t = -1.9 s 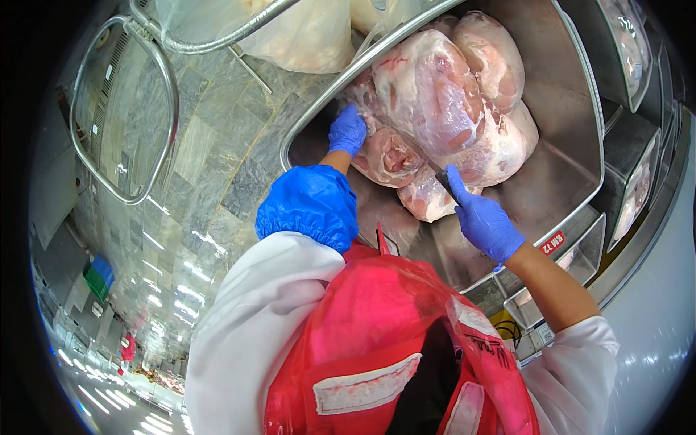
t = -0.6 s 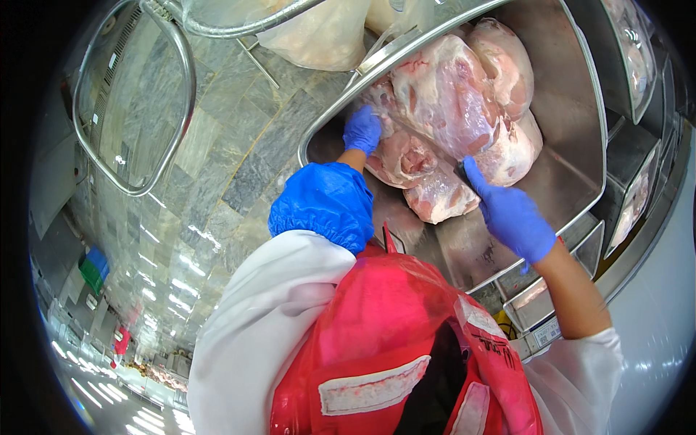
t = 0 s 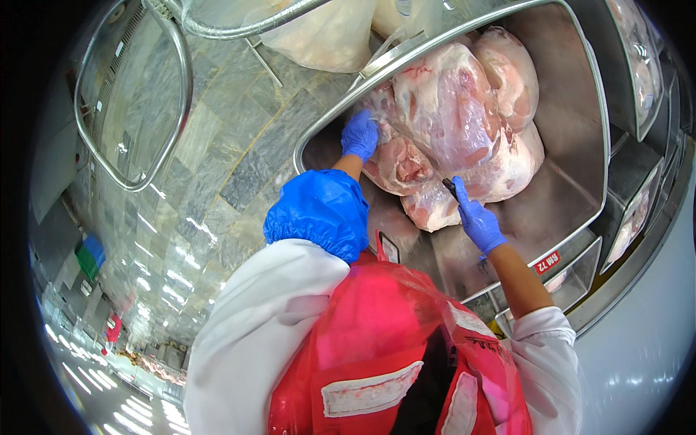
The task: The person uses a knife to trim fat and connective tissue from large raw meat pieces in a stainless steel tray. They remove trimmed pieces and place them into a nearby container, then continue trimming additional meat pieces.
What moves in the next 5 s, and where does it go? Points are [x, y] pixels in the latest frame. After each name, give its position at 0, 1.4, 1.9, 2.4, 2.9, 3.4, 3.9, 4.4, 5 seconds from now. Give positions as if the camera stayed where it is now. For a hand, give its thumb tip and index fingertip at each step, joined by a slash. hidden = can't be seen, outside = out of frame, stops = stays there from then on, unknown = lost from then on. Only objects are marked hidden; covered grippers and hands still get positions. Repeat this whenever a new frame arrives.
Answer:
black-handled knife: [437, 173] [445, 175] [436, 164] [450, 177] [440, 168] [439, 172] [442, 161] [421, 172] [429, 166]
right hand: [463, 211]/[460, 182] [482, 227]/[475, 183] [468, 210]/[459, 169] [483, 229]/[481, 186] [470, 221]/[463, 173] [468, 219]/[461, 180] [480, 209]/[470, 163] [439, 224]/[440, 181] [453, 214]/[452, 171]

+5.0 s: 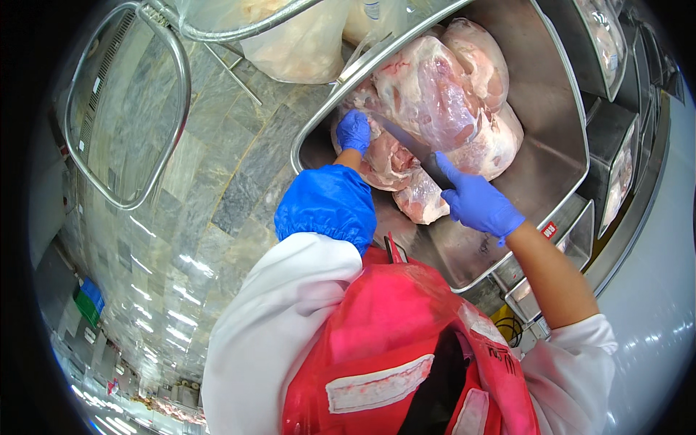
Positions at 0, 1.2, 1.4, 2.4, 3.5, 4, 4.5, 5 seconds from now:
black-handled knife: [419, 150] [404, 164] [432, 160] [433, 143] [433, 152] stops
right hand: [449, 191]/[440, 151] [428, 210]/[429, 176] [474, 204]/[457, 161] [489, 185]/[463, 142] [475, 195]/[462, 150] [471, 199]/[458, 153] [476, 194]/[458, 150] [475, 194]/[456, 153]

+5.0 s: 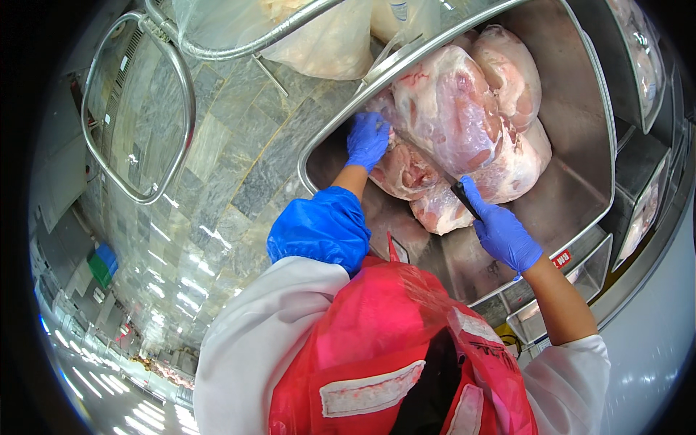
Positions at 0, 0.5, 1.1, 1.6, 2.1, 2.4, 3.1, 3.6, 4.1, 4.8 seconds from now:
black-handled knife: [445, 175] [448, 172] [447, 173] [446, 175] [446, 175] [445, 175] [436, 153] [433, 160] [430, 162] [398, 133]
left hand: [387, 126]/[380, 123] [376, 119]/[374, 121] [386, 127]/[383, 122] [388, 130]/[382, 120] [377, 120]/[380, 122] [373, 131]/[376, 132] [373, 126]/[374, 126] [377, 126]/[376, 124] [377, 127]/[374, 127] [370, 120]/[367, 120]
right hand: [484, 223]/[470, 178] [487, 220]/[475, 170] [489, 226]/[476, 178] [487, 227]/[475, 179] [485, 227]/[475, 179] [484, 225]/[474, 180] [498, 196]/[462, 154] [482, 206]/[460, 162] [464, 205]/[452, 164] [438, 170]/[408, 130]

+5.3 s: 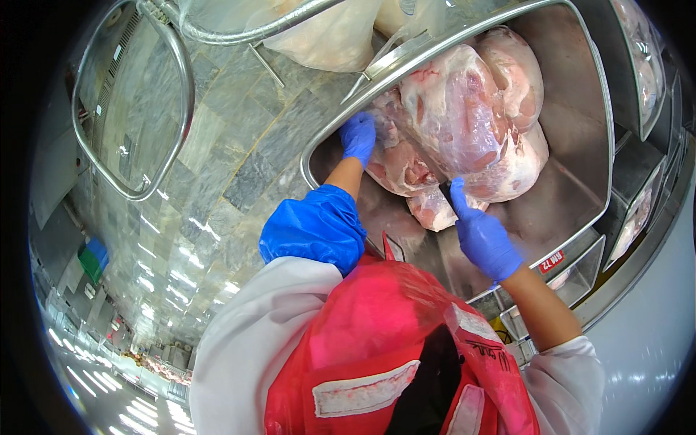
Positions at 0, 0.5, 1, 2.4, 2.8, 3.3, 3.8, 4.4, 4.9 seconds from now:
black-handled knife: [436, 172] [451, 166] [431, 172] [428, 167] [446, 178] [431, 166] [432, 164] [428, 168] [434, 164]
right hand: [468, 224]/[458, 182] [501, 219]/[478, 172] [459, 230]/[454, 184] [457, 213]/[446, 175] [479, 224]/[470, 175] [457, 217]/[450, 172] [462, 206]/[449, 157] [450, 215]/[447, 175] [471, 208]/[453, 169]

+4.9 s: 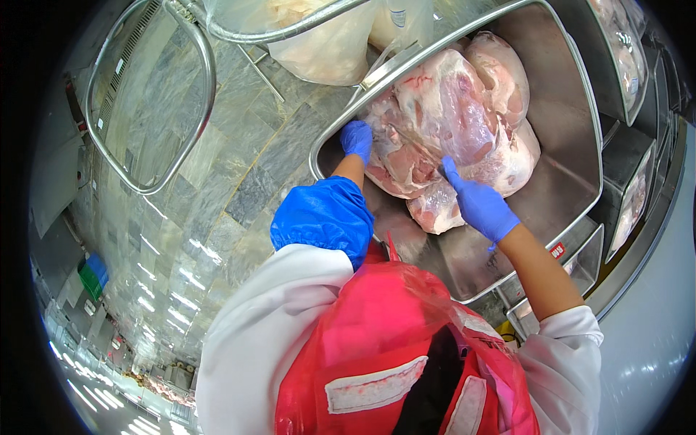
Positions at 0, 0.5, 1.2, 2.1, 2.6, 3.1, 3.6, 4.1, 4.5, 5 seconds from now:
black-handled knife: [431, 160] [425, 147] [467, 170] [468, 199] [463, 198] [461, 202] [463, 206] [471, 214] [442, 154] [436, 149]
large raw meat piece: [398, 156] [400, 156] [398, 155] [418, 167] [418, 167] [418, 167] [418, 167] [418, 167] [397, 152] [396, 147]
left hand: [365, 127]/[364, 129] [373, 125]/[372, 128] [365, 128]/[368, 130] outside outside outside outside [371, 98]/[372, 80] [400, 174]/[391, 145] [412, 188]/[403, 151]
right hand: [469, 198]/[449, 163] [466, 183]/[442, 143] [504, 229]/[498, 179] [475, 263]/[487, 221] [465, 253]/[484, 214] [465, 258]/[481, 218] [466, 258]/[483, 219] [479, 254]/[484, 217] [486, 192]/[456, 150] [488, 184]/[458, 147]

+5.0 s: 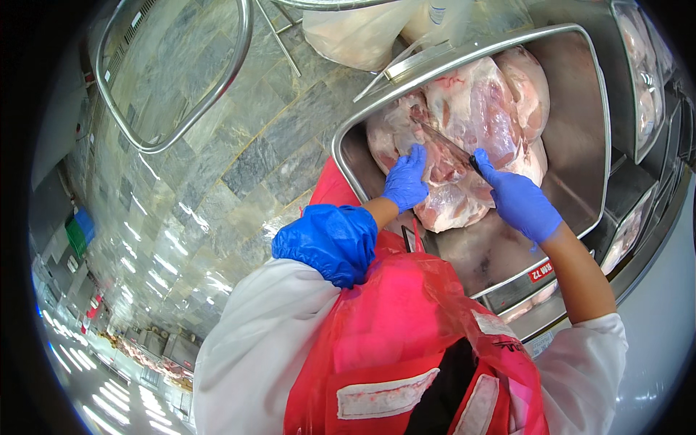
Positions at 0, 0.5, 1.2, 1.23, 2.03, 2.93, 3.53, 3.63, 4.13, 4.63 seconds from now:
black-handled knife: [459, 152] [455, 153] [434, 106] [437, 110] [460, 159] [460, 157] [456, 161] [451, 158] [446, 129] [446, 156]
left hand: [422, 184]/[420, 147] [423, 185]/[418, 147] [424, 183]/[418, 146] [423, 181]/[417, 146] [394, 110]/[386, 111] [380, 113]/[379, 107] [382, 110]/[378, 103] [381, 111]/[377, 103] stops
right hand: [503, 194]/[481, 154] [487, 192]/[472, 153] [463, 115]/[458, 116] [467, 121]/[458, 117] [491, 202]/[476, 160] [492, 201]/[480, 160] [486, 196]/[469, 163] [484, 193]/[467, 161] [485, 173]/[465, 131] [479, 189]/[462, 159]

